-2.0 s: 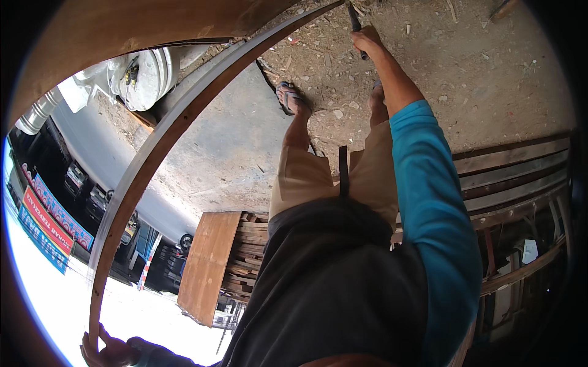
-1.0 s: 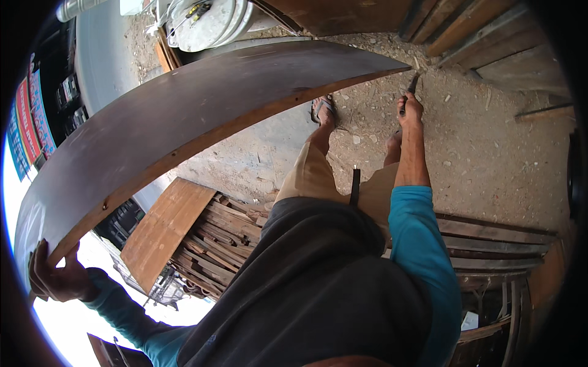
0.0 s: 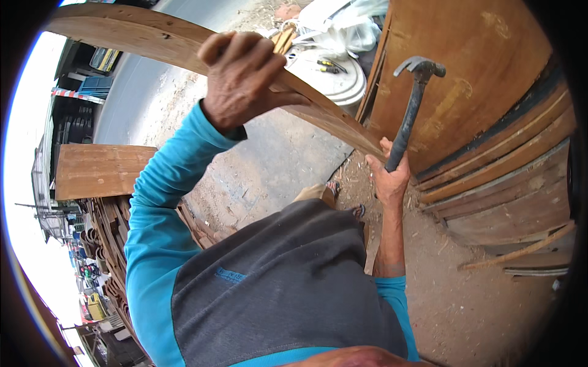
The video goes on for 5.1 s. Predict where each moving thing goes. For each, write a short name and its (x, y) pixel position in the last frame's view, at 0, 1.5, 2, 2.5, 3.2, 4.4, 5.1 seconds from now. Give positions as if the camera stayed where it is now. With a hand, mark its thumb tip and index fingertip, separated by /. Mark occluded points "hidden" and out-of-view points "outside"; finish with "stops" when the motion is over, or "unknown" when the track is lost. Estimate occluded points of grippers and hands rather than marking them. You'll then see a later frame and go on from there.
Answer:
long wooden panel: (285, 90) (220, 117) (216, 105) (248, 105) (272, 114) (300, 106) (324, 113)
claw hammer: (411, 112) (297, 99) (260, 91) (266, 88) (279, 93) (304, 135) (379, 188)
right hand: (368, 156)/(385, 144) (292, 139)/(302, 131) (262, 113)/(269, 106) (263, 105)/(269, 99) (276, 107)/(281, 103) (292, 142)/(298, 147) (380, 179)/(375, 186)

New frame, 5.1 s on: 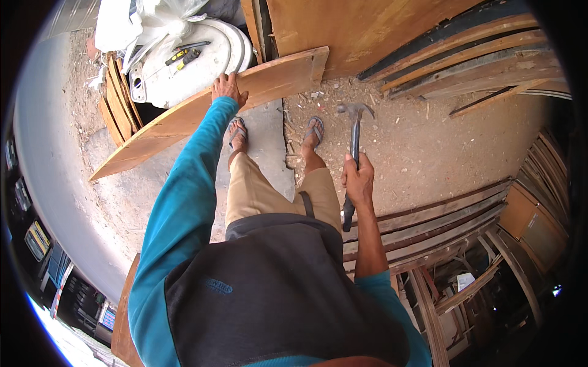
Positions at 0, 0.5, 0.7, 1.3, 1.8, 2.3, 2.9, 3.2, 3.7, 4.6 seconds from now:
long wooden panel: (207, 108) (202, 118) (198, 121) (208, 121) (208, 121) (209, 121) (208, 119) (208, 120) (208, 121) (230, 108)
claw hammer: (354, 158) (367, 122) (363, 110) (373, 97) (356, 110) (365, 104) (349, 106) (351, 99) (352, 108) (336, 168)
left hand: (245, 94)/(232, 74) (243, 94)/(233, 84) (244, 101)/(238, 92) (248, 108)/(244, 104) (247, 106)/(241, 102) (248, 106)/(242, 102) (248, 104)/(243, 100) (249, 105)/(243, 100) (249, 107)/(243, 103) (235, 101)/(226, 96)
right hand: (346, 147)/(347, 157) (363, 115)/(362, 128) (359, 103)/(358, 115) (369, 84)/(365, 95) (348, 101)/(349, 113) (361, 94)/(358, 106) (343, 104)/(349, 107) (343, 101)/(352, 105) (345, 101)/(353, 107) (331, 169)/(331, 170)

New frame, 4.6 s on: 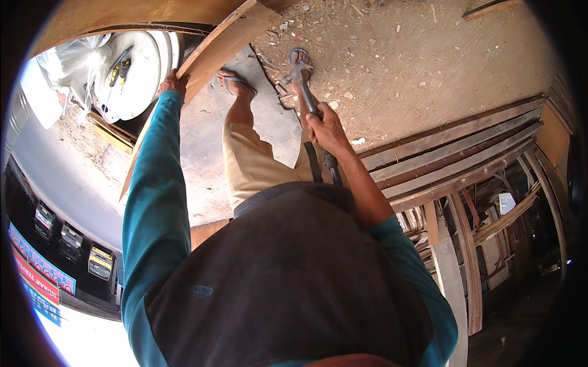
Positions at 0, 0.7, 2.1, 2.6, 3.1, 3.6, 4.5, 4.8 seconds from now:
claw hammer: (314, 112) (314, 78) (291, 79) (294, 48) (282, 61) (286, 52) (330, 33) (321, 43)
left hand: (189, 75)/(180, 73) (181, 84)/(171, 81) (162, 74)/(148, 68) (164, 73)/(151, 67) (168, 73)/(157, 69) (174, 70)/(162, 68) (191, 98)/(182, 98) (189, 99)/(179, 99)
right hand: (308, 115)/(310, 116) (308, 73)/(308, 71) (285, 73)/(288, 74) (286, 43)/(291, 45) (274, 58)/(277, 59) (278, 50)/(279, 52) (320, 24)/(320, 28) (311, 36)/(312, 41)

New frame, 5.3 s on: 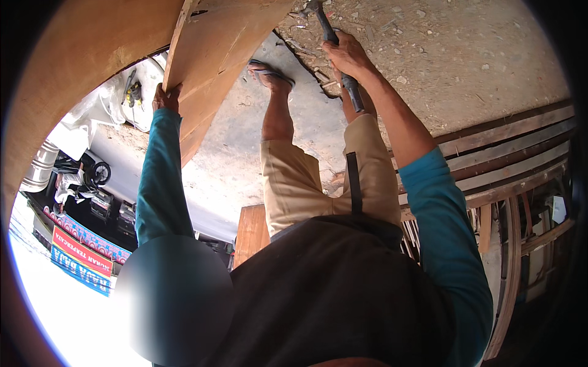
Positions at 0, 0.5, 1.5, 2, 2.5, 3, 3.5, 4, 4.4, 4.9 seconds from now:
long wooden panel: (204, 78) (205, 77) (209, 75) (209, 79) (211, 77) (209, 79) (209, 79) (203, 98) (193, 119) (189, 108)
claw hammer: (334, 46) (312, 54) (268, 61) (269, 50) (268, 53) (274, 44) (296, 39) (289, 47) (287, 55) (251, 120)
left hand: (179, 84)/(164, 84) (176, 83)/(157, 82) (169, 63)/(143, 64) (171, 67)/(146, 70) (170, 68)/(145, 69) (169, 70)/(144, 71) (169, 68)/(140, 71) (165, 76)/(142, 77) (152, 157)/(146, 159) (159, 148)/(152, 150)
right hand: (323, 42)/(330, 45) (301, 51)/(309, 53) (278, 8)/(267, 17) (285, 4)/(274, 11) (275, 10)/(268, 19) (275, 7)/(272, 15) (301, 13)/(297, 19) (287, 26)/(288, 31) (286, 38)/(289, 45) (187, 88)/(187, 78)

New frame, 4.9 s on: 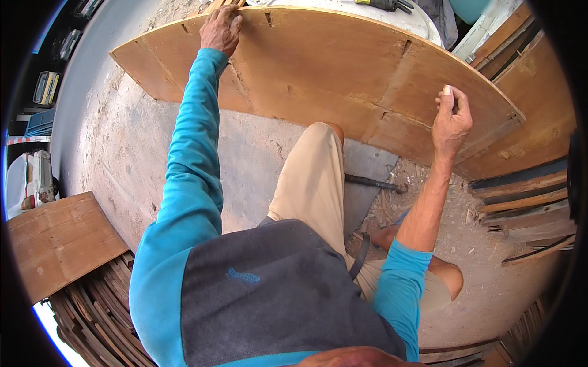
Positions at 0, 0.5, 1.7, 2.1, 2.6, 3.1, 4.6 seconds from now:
long wooden panel: (308, 69) (302, 70) (273, 71) (313, 73) (337, 77) (318, 76) (352, 79)
long screwdriver with black and yellow handle: outside outside outside outside outside outside (462, 161)
left hand: (238, 16)/(234, 5) (224, 12)/(221, 5) (191, 14)/(190, 13) (198, 16)/(195, 18) (196, 19)/(189, 21) (212, 31)/(196, 19) (249, 7)/outside
right hand: (446, 89)/(445, 88) (423, 62)/(442, 45) (425, 61)/(441, 46) (420, 60)/(441, 50) (415, 49)/(430, 50) (402, 9)/(409, 11) (445, 176)/(436, 177)

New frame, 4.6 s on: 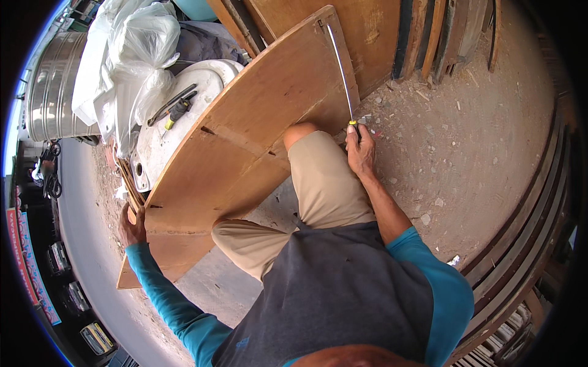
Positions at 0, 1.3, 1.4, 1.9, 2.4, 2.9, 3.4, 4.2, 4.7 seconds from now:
long wooden panel: (234, 151) (232, 138) stops
long screwdriver with black and yellow handle: (347, 96) (342, 87) (343, 83) (344, 84) (343, 84) (348, 84) (339, 85) (224, 201) (74, 205)
left hand: (141, 208)/(125, 202) (330, 58)/(328, 60) (332, 55)/(331, 58) (330, 56)/(326, 59) (331, 54)/(330, 59) (332, 54)/(331, 59) (334, 66)/(330, 67) (212, 187)/(226, 186) (42, 202)/(45, 187)
right hand: (348, 127)/(348, 133) (346, 112)/(349, 109) (345, 111)/(348, 107) (347, 109)/(351, 105) (346, 109)/(352, 102) (351, 108)/(361, 106) (342, 123)/(343, 121) (350, 177)/(354, 171) (353, 176)/(356, 169)

